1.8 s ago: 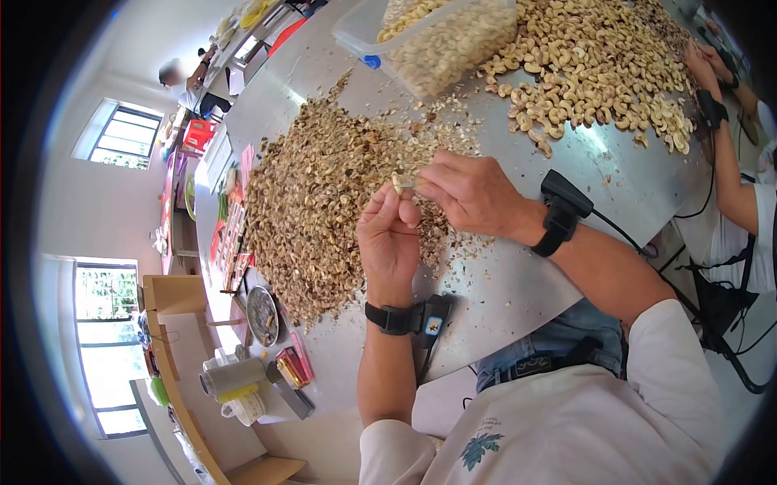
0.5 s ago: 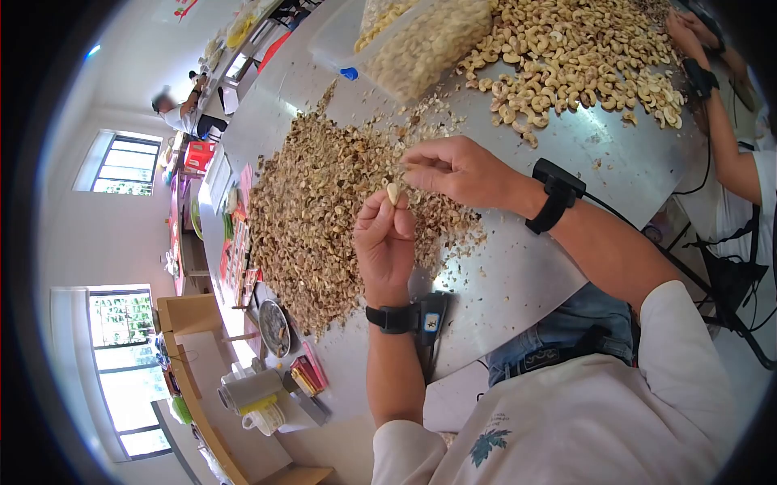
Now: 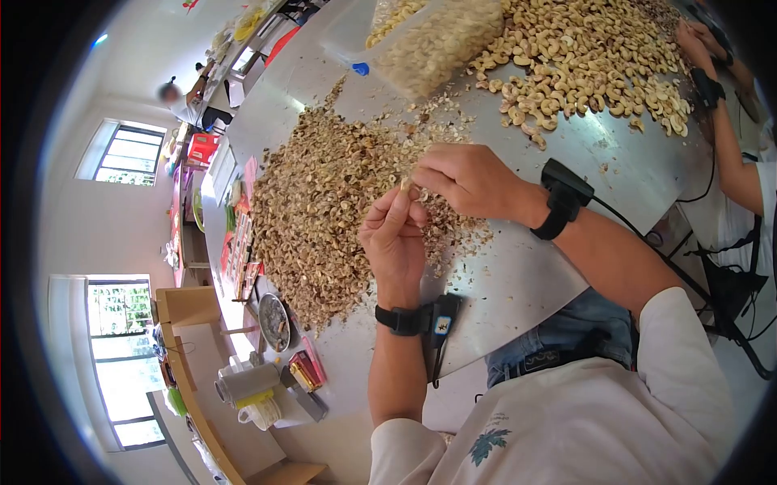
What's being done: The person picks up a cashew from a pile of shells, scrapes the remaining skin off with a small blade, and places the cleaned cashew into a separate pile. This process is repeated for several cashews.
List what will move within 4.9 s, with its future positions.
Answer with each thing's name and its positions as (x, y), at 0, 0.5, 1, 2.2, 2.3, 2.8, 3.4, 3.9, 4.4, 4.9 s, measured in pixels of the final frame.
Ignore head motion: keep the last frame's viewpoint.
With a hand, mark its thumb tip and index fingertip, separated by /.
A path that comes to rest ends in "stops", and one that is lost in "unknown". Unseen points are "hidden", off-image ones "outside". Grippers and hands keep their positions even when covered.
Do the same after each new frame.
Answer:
small wooden-handled blade: (419, 177) (411, 186) (422, 174) (418, 183) (415, 183) (415, 184) (561, 46) (528, 96) (557, 78) (537, 92)
cashew: (404, 186) (404, 192) (397, 181) (400, 191) (399, 192) (398, 192) (402, 199) (395, 221) (392, 222) (385, 224)
left hand: (399, 197)/(402, 185) (390, 197)/(394, 189) (390, 195)/(388, 180) (404, 200)/(399, 184) (402, 202)/(397, 184) (401, 201)/(394, 181) (394, 198)/(398, 181) (382, 193)/(395, 194) (380, 190)/(394, 198) (371, 193)/(385, 201)
right hand: (420, 182)/(426, 178) (423, 189)/(428, 188) (421, 182)/(428, 181) (425, 191)/(431, 191) (425, 187)/(429, 185) (422, 188)/(427, 188) (551, 53)/(564, 60) (526, 102)/(540, 96) (568, 93)/(567, 91) (545, 105)/(546, 102)

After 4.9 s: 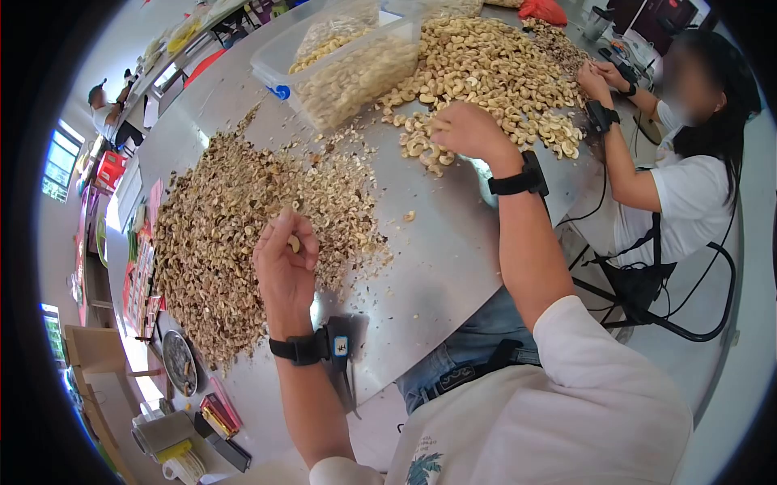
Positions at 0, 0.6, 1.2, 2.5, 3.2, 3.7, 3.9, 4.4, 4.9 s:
small wooden-handled blade: (439, 125) (435, 145) (438, 148) (484, 72) (569, 114) (469, 124) (456, 122) (477, 106) (499, 89)
left hand: (282, 210)/(294, 219) (278, 211)/(291, 219) (274, 213)/(287, 222) (387, 252)/(393, 262) (388, 253)/(397, 262) (392, 254)/(400, 263) stops
right hand: (445, 137)/(446, 134) (442, 164)/(448, 153) (455, 159)/(453, 154) (480, 83)/(485, 80) (561, 126)/(564, 125) (466, 126)/(472, 124) (459, 134)/(463, 130) (460, 144)/(458, 143) (494, 102)/(487, 102)

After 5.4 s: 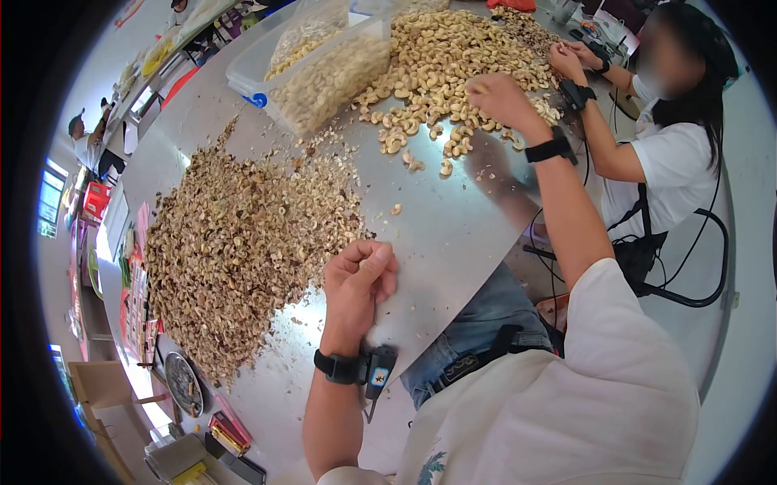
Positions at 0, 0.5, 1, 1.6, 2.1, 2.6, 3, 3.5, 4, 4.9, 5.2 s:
small wooden-handled blade: (478, 87) (456, 94) (442, 106) (349, 203) (330, 184) (322, 221) (323, 221) (311, 220) (318, 216) (317, 217) (313, 222)
cashew: hidden hidden (428, 134) (329, 238) (302, 233) (300, 227) (302, 227) (295, 228) stops
left hand: (384, 248)/(389, 256) (379, 248)/(384, 256) (372, 249)/(379, 249) (320, 239)/(325, 219) (295, 238)/(292, 218) (296, 239)/(294, 216) (300, 240)/(297, 216) (292, 241)/(293, 220) (292, 240)/(292, 222) stops
right hand: (478, 96)/(477, 93) (455, 101)/(459, 97) (422, 122)/(424, 120) (332, 235)/(331, 230) (310, 202)/(311, 198) (325, 223)/(324, 216) (328, 224)/(328, 218) (319, 224)/(323, 216) (322, 223)/(322, 216) (323, 222)/(326, 217) (316, 227)/(322, 221)

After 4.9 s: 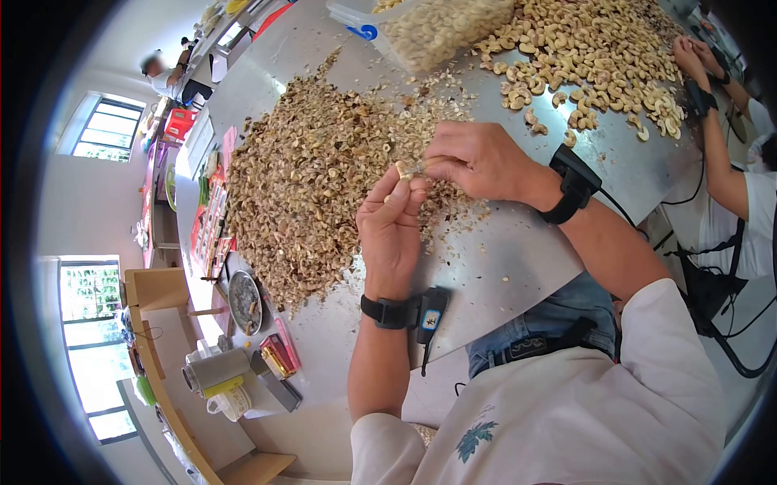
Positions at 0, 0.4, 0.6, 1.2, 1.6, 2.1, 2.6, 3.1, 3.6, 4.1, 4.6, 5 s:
small wooden-handled blade: (427, 164) (421, 168) (417, 170) (428, 168) (425, 169) (421, 162) (455, 131) (584, 53) (567, 60) (459, 133) (511, 78) (571, 57)
cashew: (387, 199) hidden hidden hidden (397, 211) (395, 212) (401, 201) (416, 218) (432, 234) (410, 206) (394, 203) (422, 225)
cashew: (403, 170) (396, 171) (392, 173) (399, 171) (397, 174) (398, 176) (419, 177) (426, 197) (434, 218) hidden hidden hidden
cashew: hidden hidden hidden hidden hidden hidden hidden hidden hidden (433, 171) (412, 183) (420, 192)
left hand: (398, 186)/(399, 165) (394, 184)/(396, 168) (391, 185)/(394, 170) (400, 182)/(396, 170) (390, 184)/(393, 169) (391, 186)/(395, 168) (424, 184)/(422, 170) (408, 189)/(418, 166) (430, 189)/(451, 185) (437, 191)/(424, 167) (421, 187)/(416, 183) (416, 195)/(434, 173)
right hand: (433, 170)/(437, 165) (424, 174)/(431, 168) (420, 178)/(427, 169) (432, 171)/(431, 164) (430, 174)/(431, 169) (428, 168)/(431, 159) (444, 135)/(456, 130) (583, 63)/(583, 61) (569, 75)/(569, 68) (440, 165)/(438, 161) (500, 83)/(505, 75) (564, 61)/(567, 63)

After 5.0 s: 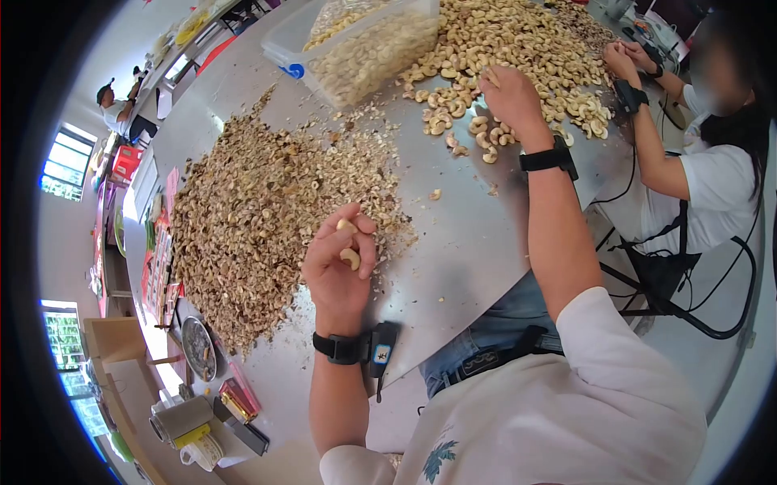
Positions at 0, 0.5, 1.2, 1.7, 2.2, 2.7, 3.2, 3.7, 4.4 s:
small wooden-handled blade: (490, 76) (479, 104) (370, 180) (350, 202) (348, 194) (360, 202) (382, 165) (524, 88) (413, 126)
cashew: (350, 257) (352, 264) (339, 242) (340, 259) (339, 260) (338, 261) (339, 263) hidden hidden
cashew: (345, 226) (345, 250) hidden hidden hidden hidden hidden hidden hidden
cashew: hidden hidden (353, 214) (341, 216) (347, 219) (343, 215) (335, 220) hidden hidden
left hand: (341, 228)/(357, 206) (337, 228)/(354, 201) (362, 223)/(358, 201) (335, 220)/(340, 197) (337, 222)/(342, 208) (334, 222)/(342, 204) (317, 222)/(329, 200) (309, 218)/(339, 222) (364, 226)/(360, 213)
right hand: (484, 82)/(488, 83) (480, 117)/(478, 109) (357, 208)/(359, 202) (360, 205)/(367, 199) (361, 200)/(366, 197) (363, 208)/(364, 201) (373, 175)/(389, 175) (527, 104)/(529, 102) (391, 140)/(388, 144)

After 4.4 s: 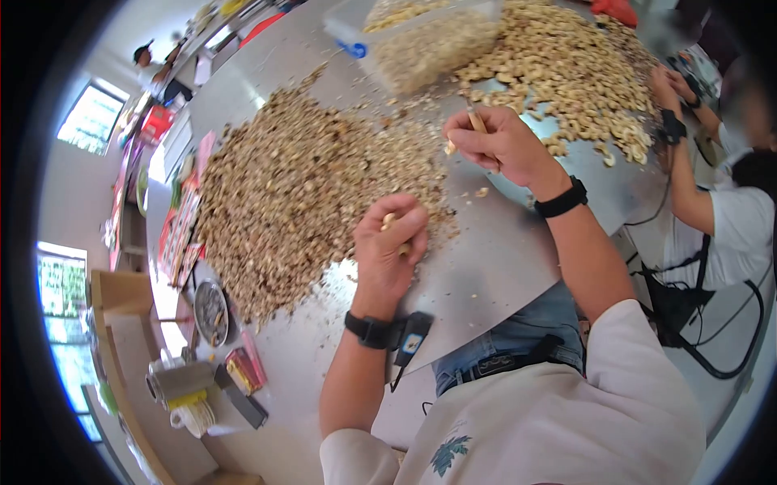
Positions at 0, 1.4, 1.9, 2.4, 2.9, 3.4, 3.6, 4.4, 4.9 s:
small wooden-handled blade: (476, 122) (478, 122) (516, 109) (494, 116) (431, 178) (423, 179) (414, 187) (421, 194) (406, 191)
cashew: (450, 147) (377, 206) hidden hidden hidden hidden hidden hidden hidden
cashew: hidden hidden hidden (465, 123) (399, 191) (388, 189) (390, 189) (393, 187) (384, 186)
left hand: (416, 211)/(412, 198) (361, 208)/(380, 195) (372, 201)/(384, 207) (396, 201)/(399, 190) (388, 196)/(397, 183) (375, 193)/(384, 184) (379, 197)/(384, 181) (391, 201)/(388, 182) (382, 199)/(381, 181)
right hand: (454, 132)/(449, 135) (467, 121)/(474, 119) (516, 119)/(511, 105) (475, 136)/(479, 131) (410, 197)/(409, 195) (415, 196)/(418, 185) (418, 201)/(419, 194) (425, 208)/(435, 201) (412, 201)/(413, 194)

